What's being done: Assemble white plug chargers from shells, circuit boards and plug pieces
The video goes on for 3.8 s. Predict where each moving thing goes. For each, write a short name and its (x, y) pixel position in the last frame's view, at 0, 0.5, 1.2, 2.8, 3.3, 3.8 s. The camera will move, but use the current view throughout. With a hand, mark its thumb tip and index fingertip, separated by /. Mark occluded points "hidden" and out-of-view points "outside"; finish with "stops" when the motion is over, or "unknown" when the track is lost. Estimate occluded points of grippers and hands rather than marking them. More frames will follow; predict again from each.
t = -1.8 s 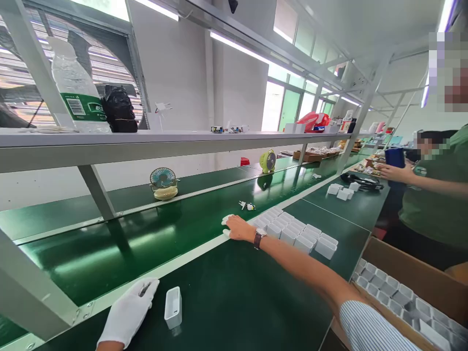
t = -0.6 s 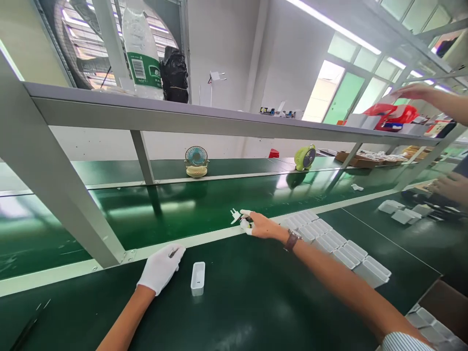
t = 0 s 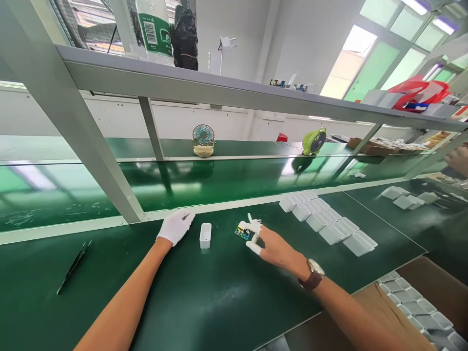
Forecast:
white charger shell: (205, 235) (205, 235) (205, 235) (218, 251) stops
circuit board with white plug piece: (246, 231) (246, 231) hidden (234, 243) stops
left hand: (193, 214)/(194, 217) (193, 214)/(193, 218) (196, 216)/(196, 215) (222, 255)/(225, 230) (222, 255)/(227, 232) (222, 253)/(227, 236)
right hand: (251, 243)/(245, 225) (250, 235)/(238, 219) unknown

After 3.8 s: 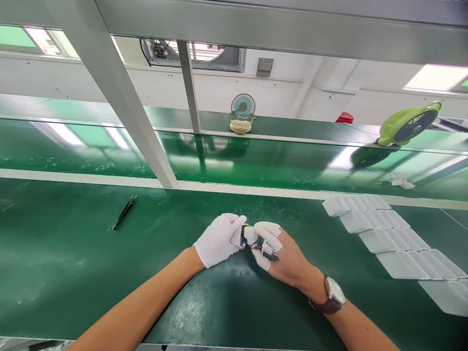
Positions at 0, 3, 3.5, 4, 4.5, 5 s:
left hand: (240, 239)/(248, 224) (246, 254)/(244, 234) (242, 245)/(245, 219) (240, 243)/(245, 225) (242, 242)/(244, 234) (245, 253)/(249, 229)

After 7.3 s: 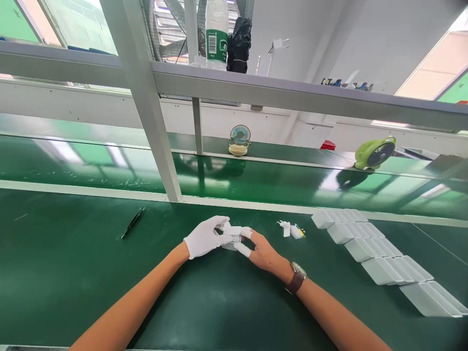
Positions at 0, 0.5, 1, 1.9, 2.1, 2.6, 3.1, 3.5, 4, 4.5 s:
white charger shell: (230, 242) (232, 240) (233, 241) (232, 232) (231, 238) (232, 239) (234, 239) (233, 237) (236, 238) (237, 238)
circuit board with white plug piece: (230, 233) (229, 229) (231, 230) (233, 220) (231, 229) (231, 230) (232, 231) (237, 220) hidden hidden
left hand: (232, 237)/(229, 222) (233, 232)/(234, 229) (233, 233)/(234, 224) (231, 250)/(230, 223) (232, 249)/(226, 219) (232, 242)/(229, 221) (230, 242)/(232, 228) (234, 252)/(231, 221) (234, 250)/(235, 229) (237, 249)/(233, 226)
right hand: (236, 246)/(230, 230) (239, 249)/(231, 234) (239, 248)/(230, 237) (240, 238)/(231, 229) (237, 244)/(227, 233) (237, 245)/(230, 230) (238, 246)/(236, 230) (241, 236)/(241, 227) (243, 233)/(233, 234) (242, 233)/(231, 236)

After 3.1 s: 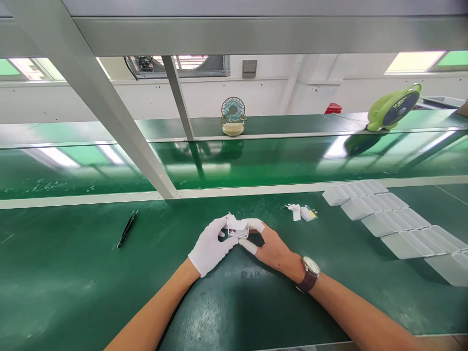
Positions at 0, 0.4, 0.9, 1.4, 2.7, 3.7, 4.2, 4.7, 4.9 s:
circuit board with white plug piece: (235, 224) (239, 212) hidden hidden (228, 232) stops
black tweezers: (128, 228) (128, 228) (128, 228) (128, 228) (128, 228) (128, 228) (128, 228) (128, 228) (144, 231)
left hand: (234, 237)/(234, 221) (239, 248)/(232, 214) (239, 248)/(237, 225) (242, 246)/(235, 222) (226, 235)/(229, 216) (227, 236)/(230, 217) (227, 236)/(230, 217) (172, 206)/(164, 196) (143, 216)/(134, 210)
right hand: (243, 242)/(240, 224) (246, 232)/(244, 220) (247, 228)/(236, 229) (246, 228)/(234, 232) (245, 247)/(239, 233) (243, 244)/(245, 233) (247, 244)/(245, 220) (246, 251)/(243, 223) (246, 253)/(243, 223)

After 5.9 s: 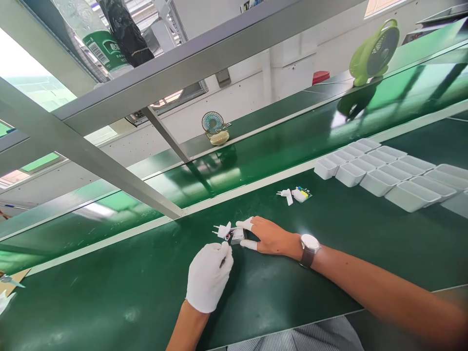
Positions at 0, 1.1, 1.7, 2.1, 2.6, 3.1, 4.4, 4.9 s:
black tweezers: (226, 250) (229, 248) (230, 248) (231, 249) (229, 252) (225, 250) (157, 245) (157, 244)
left hand: (225, 250)/(230, 253) (228, 247)/(236, 249) (229, 246)/(234, 255) (230, 247)/(238, 254) (224, 252)/(230, 257) (218, 258)/(227, 264) (162, 244)/(162, 253) (163, 241)/(158, 241)

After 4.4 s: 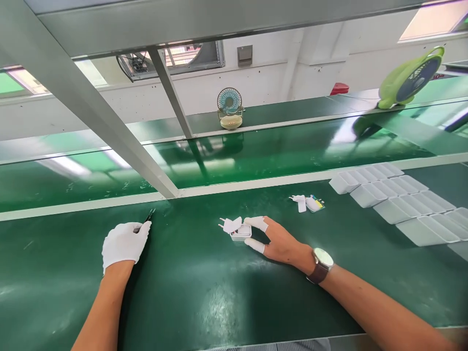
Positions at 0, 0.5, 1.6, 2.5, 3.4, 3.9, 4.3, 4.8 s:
white charger shell: (241, 234) (240, 232) (266, 218) (254, 221) (211, 174) (225, 163) (216, 165) hidden
circuit board with white plug piece: (233, 225) (232, 224) (270, 204) (253, 207) (204, 172) (218, 157) (209, 158) hidden
left hand: (150, 223)/(146, 231) (154, 219)/(146, 219) (255, 227)/(242, 203) (250, 231)/(245, 211) (214, 174)/(205, 177) (240, 168)/(234, 165) (340, 202)/(341, 195) (369, 192)/(365, 191)
right hand: (249, 241)/(243, 222) (249, 241)/(237, 230) (264, 213)/(251, 209) (258, 218)/(249, 217) (252, 248)/(243, 227) (246, 248)/(244, 239) (251, 241)/(247, 243) unknown

